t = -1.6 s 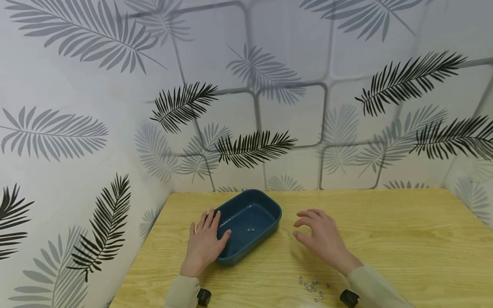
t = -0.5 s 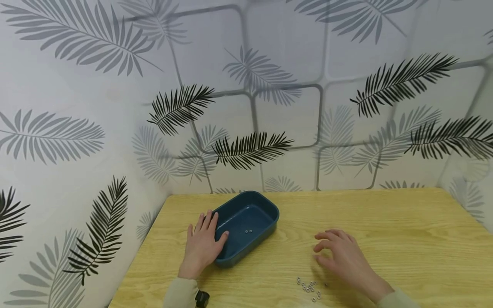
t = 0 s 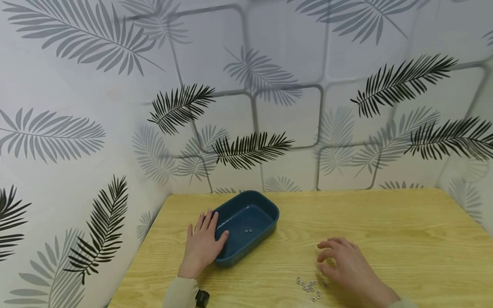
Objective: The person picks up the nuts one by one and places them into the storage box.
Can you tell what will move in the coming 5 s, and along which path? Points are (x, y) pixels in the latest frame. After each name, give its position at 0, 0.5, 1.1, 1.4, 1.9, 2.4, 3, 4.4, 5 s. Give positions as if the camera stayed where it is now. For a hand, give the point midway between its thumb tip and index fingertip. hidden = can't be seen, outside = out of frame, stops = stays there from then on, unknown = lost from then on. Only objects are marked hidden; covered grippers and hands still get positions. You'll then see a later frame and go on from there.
small silver hex nut: hidden hidden hidden hidden (313, 283) (314, 283) (314, 276) (297, 244) (286, 232)
right hand: (314, 256) (315, 266) (313, 275) (311, 274) (308, 274) (309, 274) (310, 267) (294, 238) (283, 227)

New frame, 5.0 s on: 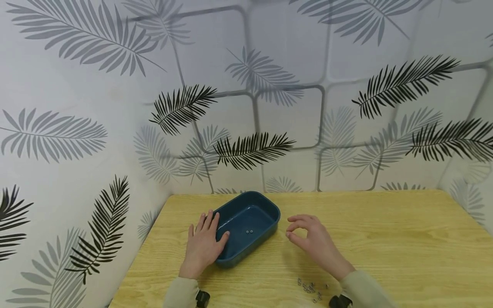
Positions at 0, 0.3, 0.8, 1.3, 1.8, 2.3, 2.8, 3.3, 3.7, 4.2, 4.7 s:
small silver hex nut: (287, 233) (280, 228) (271, 220) (263, 216) (256, 214) (249, 215) (247, 221) (246, 224) (245, 231) stops
right hand: (284, 228) (277, 224) (269, 217) (263, 212) (257, 210) (250, 213) (248, 217) (247, 218) (250, 216) (256, 217) (265, 219)

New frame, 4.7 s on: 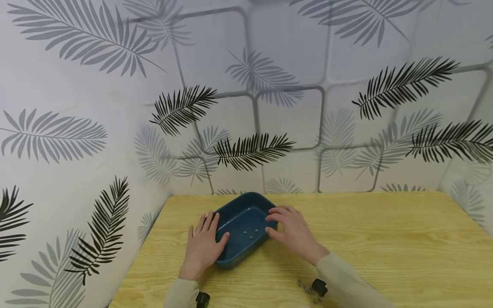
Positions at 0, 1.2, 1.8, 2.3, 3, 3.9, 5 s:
right hand: (265, 219) (296, 235) (308, 250) (313, 263) (317, 277) (315, 281) (313, 282)

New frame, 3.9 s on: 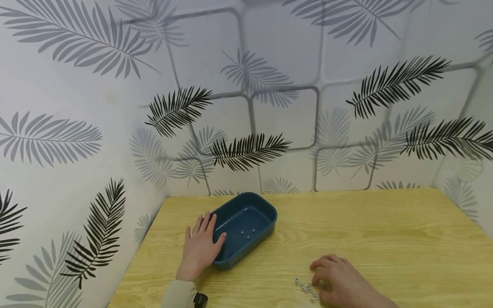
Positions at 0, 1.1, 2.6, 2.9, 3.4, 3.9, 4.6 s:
small silver hex nut: (315, 294) (314, 291) (310, 268) (305, 259) (297, 244) (289, 237) (277, 224)
right hand: (311, 279) (310, 281) (306, 259) (302, 252) (295, 238) (287, 231) (276, 221)

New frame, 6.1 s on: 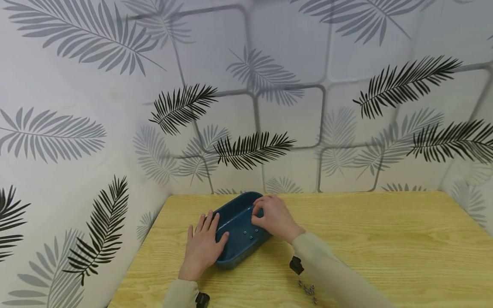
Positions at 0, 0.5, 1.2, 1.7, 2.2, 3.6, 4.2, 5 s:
small silver hex nut: (253, 216) (245, 221) (246, 228) (247, 234) stops
right hand: (254, 212) (247, 217) (245, 216) (252, 217) (260, 220) (289, 231) (303, 245) (319, 270)

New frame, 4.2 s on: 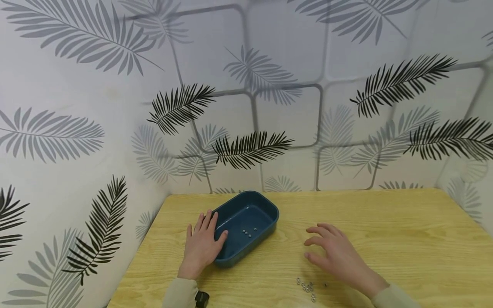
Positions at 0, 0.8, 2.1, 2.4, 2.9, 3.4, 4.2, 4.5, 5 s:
right hand: (301, 243) (317, 268) (310, 278) (309, 278) stops

